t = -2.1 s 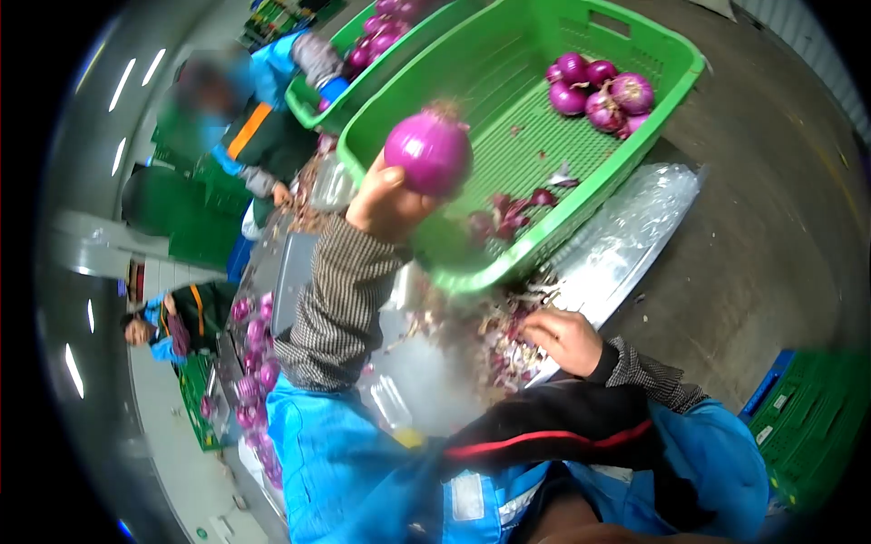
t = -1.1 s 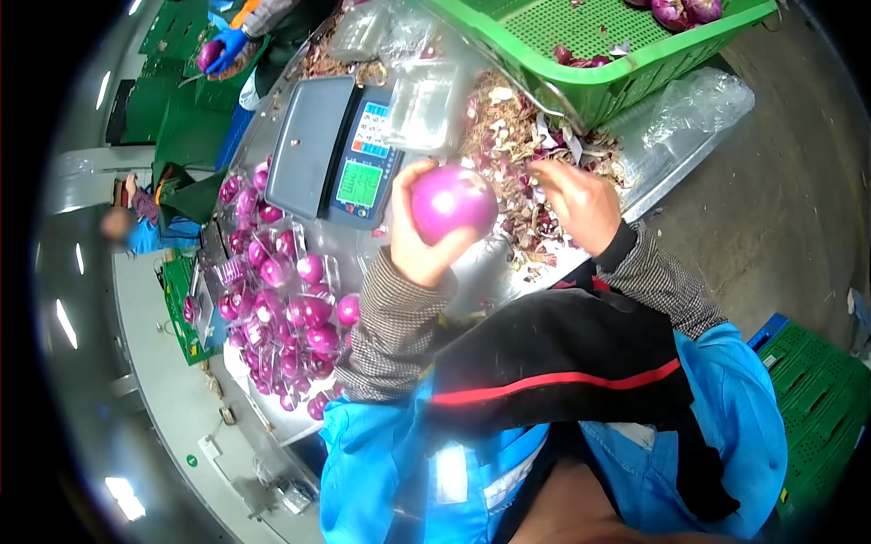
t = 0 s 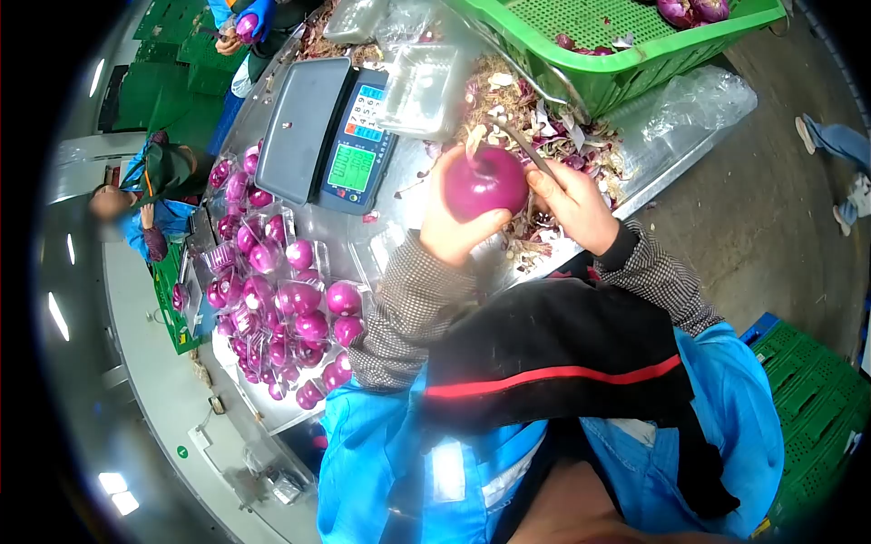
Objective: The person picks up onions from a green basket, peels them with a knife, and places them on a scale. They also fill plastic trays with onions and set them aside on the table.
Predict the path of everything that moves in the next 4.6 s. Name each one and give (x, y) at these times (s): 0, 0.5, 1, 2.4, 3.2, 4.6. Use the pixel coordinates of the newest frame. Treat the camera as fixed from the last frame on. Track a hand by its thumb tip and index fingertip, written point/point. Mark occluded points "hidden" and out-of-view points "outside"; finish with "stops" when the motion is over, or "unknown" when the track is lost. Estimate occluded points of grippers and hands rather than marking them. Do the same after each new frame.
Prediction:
curved peeling knife: (533, 158) (522, 194) hidden (507, 219) hidden hidden
red onion: (485, 185) (492, 205) (502, 204) (374, 264) (382, 280) (382, 280)
left hand: (509, 217)/(466, 148) (511, 236)/(489, 172) (525, 243)/(498, 171) (394, 270)/(359, 251) outside outside
right hand: (532, 177)/(528, 184) (551, 185)/(539, 168) (520, 202)/(520, 149) (508, 242)/(506, 226) (609, 174)/(603, 168) (658, 143)/(647, 140)

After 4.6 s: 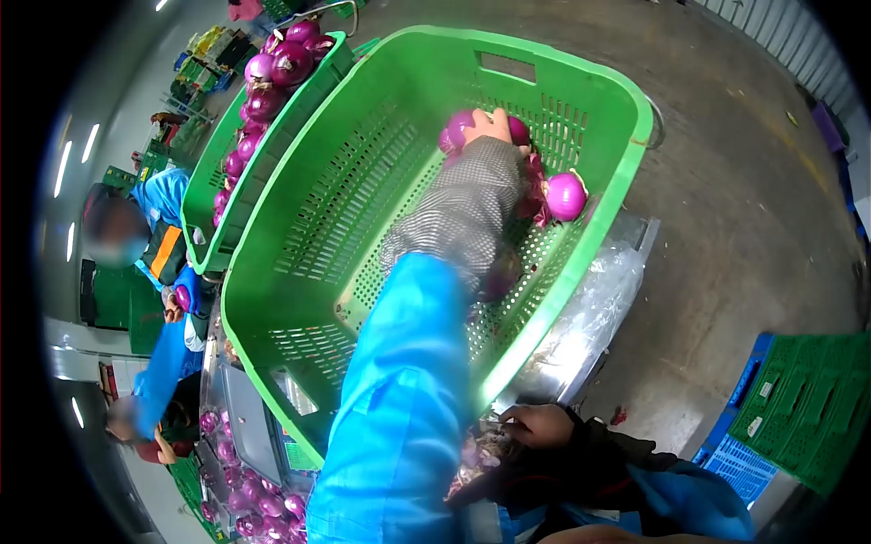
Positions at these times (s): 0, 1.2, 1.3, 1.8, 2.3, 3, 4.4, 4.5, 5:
curved peeling knife: hidden (372, 538) (372, 540) (381, 521) (389, 503) (396, 516) (385, 518) (380, 518) (331, 525)
red onion: (509, 132) outside outside (350, 543) (368, 522) (367, 537) (373, 529) (381, 531) (338, 526)
left hand: (530, 157)/(497, 119) outside/(347, 517) outside/(355, 524) outside/(337, 516) (386, 535)/(347, 501) outside/(356, 517) outside/(352, 521) (397, 543)/(359, 525) (372, 539)/(356, 532)
right hand: (503, 436)/(498, 426) (388, 534)/(370, 532) (385, 535)/(372, 535) (402, 502)/(398, 492) (384, 514)/(383, 502) (415, 512)/(391, 506) (383, 532)/(379, 515) (381, 534)/(377, 520) (344, 537)/(326, 517)

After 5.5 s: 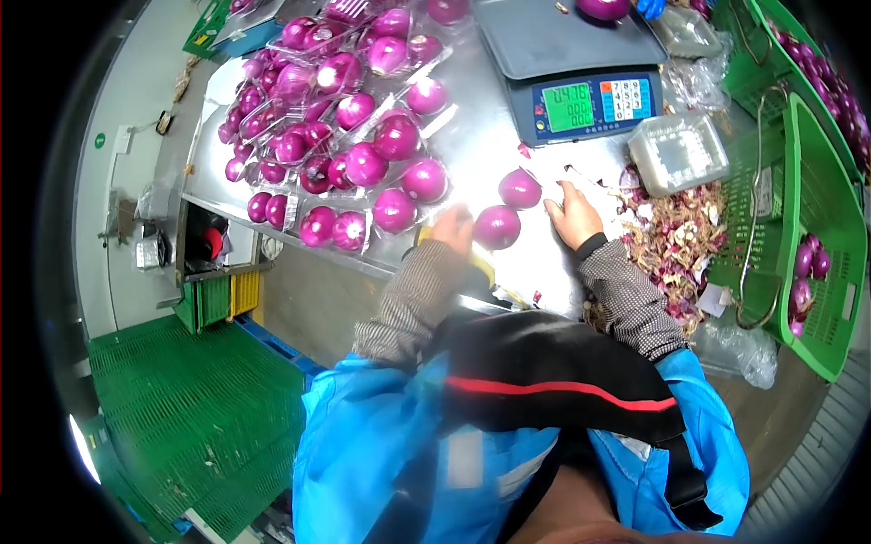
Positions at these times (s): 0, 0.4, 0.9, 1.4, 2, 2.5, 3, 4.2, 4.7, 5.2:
curved peeling knife: (562, 201) (591, 175) (572, 246) (643, 166) hidden hidden hidden hidden hidden hidden
red onion: (497, 227) (484, 208) (317, 114) (297, 141) (351, 117) (351, 117) (351, 117) hidden hidden hidden
red onion: (520, 189) (516, 164) (335, 77) (327, 121) (385, 93) (385, 93) (385, 93) hidden hidden hidden
large red onion: (779, 274) (779, 274) (779, 274) (779, 274) (779, 274) (779, 274) (779, 274) (782, 280) (754, 261) (820, 230)
clear plastic tray: (506, 209) (499, 189) (326, 98) (313, 131) (368, 105) (368, 105) (368, 105) hidden hidden hidden
clear plastic tray: (679, 152) (679, 152) (679, 152) (679, 152) (683, 154) (683, 155) (691, 149) (594, 273) stops
left hand: (468, 223)/(462, 202) (443, 186)/(453, 184) (289, 118)/(295, 116) (279, 131)/(277, 131) (369, 147)/(368, 131) (411, 174)/(414, 162) (432, 187)/(435, 177) (792, 293)/(814, 300) (769, 279)/(781, 283) (857, 308)/(856, 263)
right hand: (551, 199)/(562, 183) (569, 186)/(564, 183) (557, 255)/(555, 252) (644, 182)/(654, 174) (658, 176)/(668, 181) (661, 181)/(668, 184) (669, 184)/(677, 185) (684, 343)/(697, 334) (705, 365)/(712, 359) (721, 367)/(724, 357)

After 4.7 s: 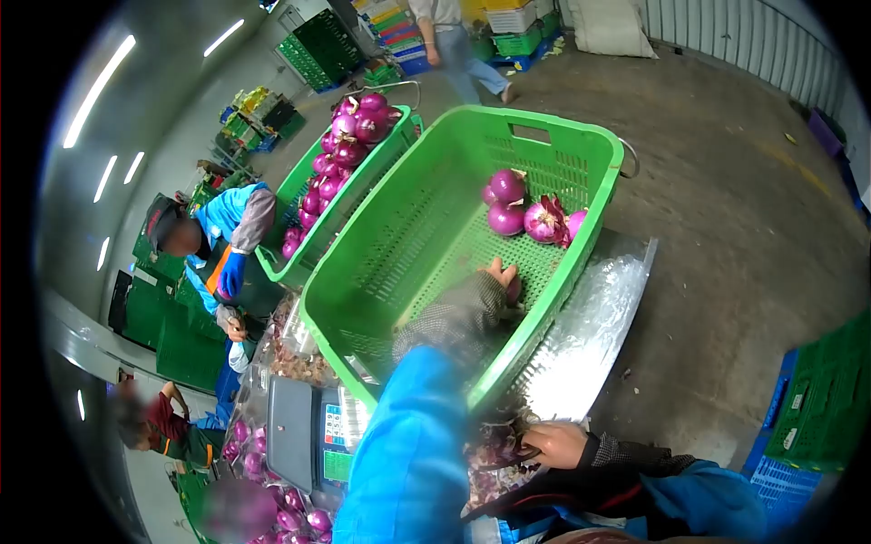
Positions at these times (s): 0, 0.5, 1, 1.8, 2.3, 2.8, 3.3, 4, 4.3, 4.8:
curved peeling knife: hidden hidden (411, 507) (410, 486) (434, 493) (422, 511) (429, 498) (438, 481) (435, 491) (435, 488)
large red onion: (510, 286) (361, 349) (399, 504) (371, 504) (416, 499) (403, 513) (393, 522) (307, 469) (290, 461) (294, 463)
left hand: (506, 296)/(515, 269) (338, 390)/(345, 325) (373, 531)/(376, 486) (397, 511)/(334, 516) (416, 531)/(371, 493) (413, 533)/(378, 496) outside/(374, 500) (326, 474)/(290, 463) (304, 459)/(276, 458) (282, 459)/(256, 461)
right hand: (528, 456)/(527, 445) (491, 480)/(488, 470) (433, 499)/(412, 492) (428, 497)/(418, 483) (424, 495)/(409, 489) (444, 508)/(420, 499) (461, 477)/(456, 465) (436, 497)/(433, 487) (435, 506)/(434, 496) (437, 503)/(437, 496)

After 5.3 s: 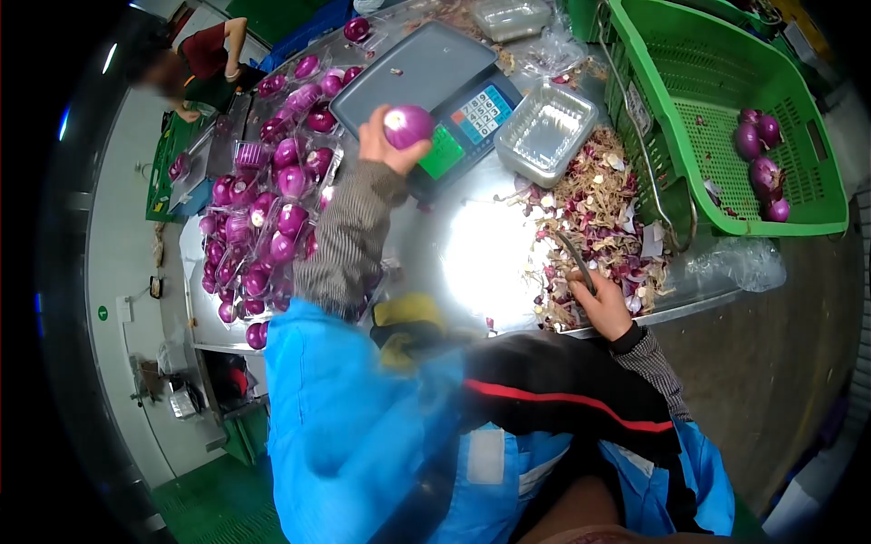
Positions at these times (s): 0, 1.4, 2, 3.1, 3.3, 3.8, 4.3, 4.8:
curved peeling knife: (581, 267) (572, 276) (578, 278) (549, 285) (536, 262) (479, 256) (487, 242) (495, 227)
large red onion: (407, 126) (394, 111) (394, 111) (481, 276) (478, 274) (442, 266) (291, 331) (297, 320)
clear plastic tray: (482, 254) (482, 254) (482, 254) (482, 254) (482, 254) (448, 267) (295, 329) (299, 320)
left hand: (432, 151)/(389, 112) (359, 115)/(328, 111) (380, 94)/(341, 91) (482, 294)/(462, 254) (467, 310)/(443, 289) (416, 289)/(422, 279) (299, 352)/(295, 339) (303, 341)/(298, 339)
right hand: (573, 286)/(570, 275) (570, 295)/(570, 286) (574, 297)/(578, 289) (546, 300)/(547, 291) (533, 280)/(536, 267) (476, 280)/(479, 265) (480, 303)/(482, 296) (501, 246)/(504, 232)

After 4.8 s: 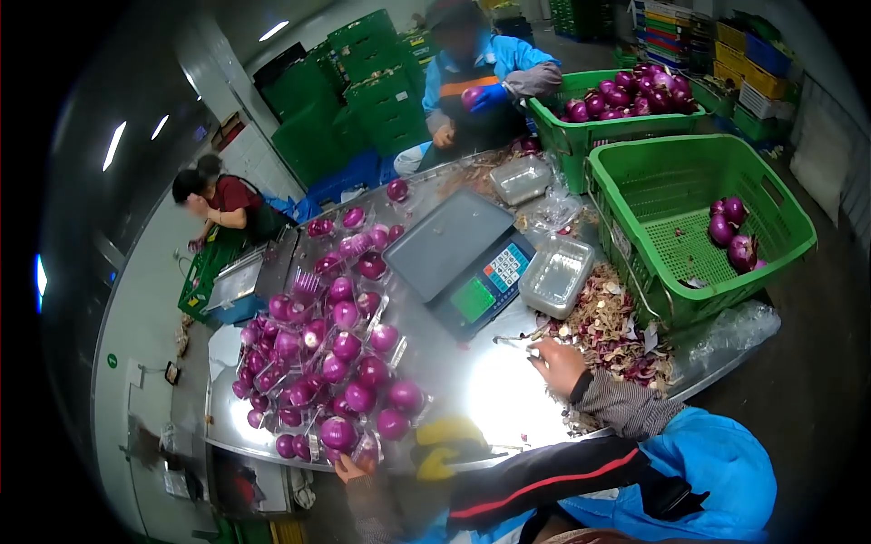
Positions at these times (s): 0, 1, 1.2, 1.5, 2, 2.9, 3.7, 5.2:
curved peeling knife: (525, 348) (539, 298) hidden hidden hidden hidden hidden hidden
red onion with loose skin: (743, 253) (743, 253) (743, 253) (743, 253) (743, 253) hidden (649, 255) (620, 324)
clear plastic tray: (557, 275) (552, 268) (542, 302) (540, 370) (564, 377) stops
left hand: (342, 453)/(334, 453) (367, 472)/(351, 472) (382, 462)/(366, 455) (451, 373)/(452, 361) (726, 230)/(736, 211) (752, 265)/(763, 253) (653, 226)/(660, 230) (611, 341)/(583, 290)
right hand: (531, 362)/(533, 351) (550, 301)/(553, 292) (548, 323)/(547, 323) (544, 405)/(545, 397) (657, 378)/(661, 372) (699, 366)/(699, 366) (688, 355)/(684, 353) (638, 345)/(646, 311)

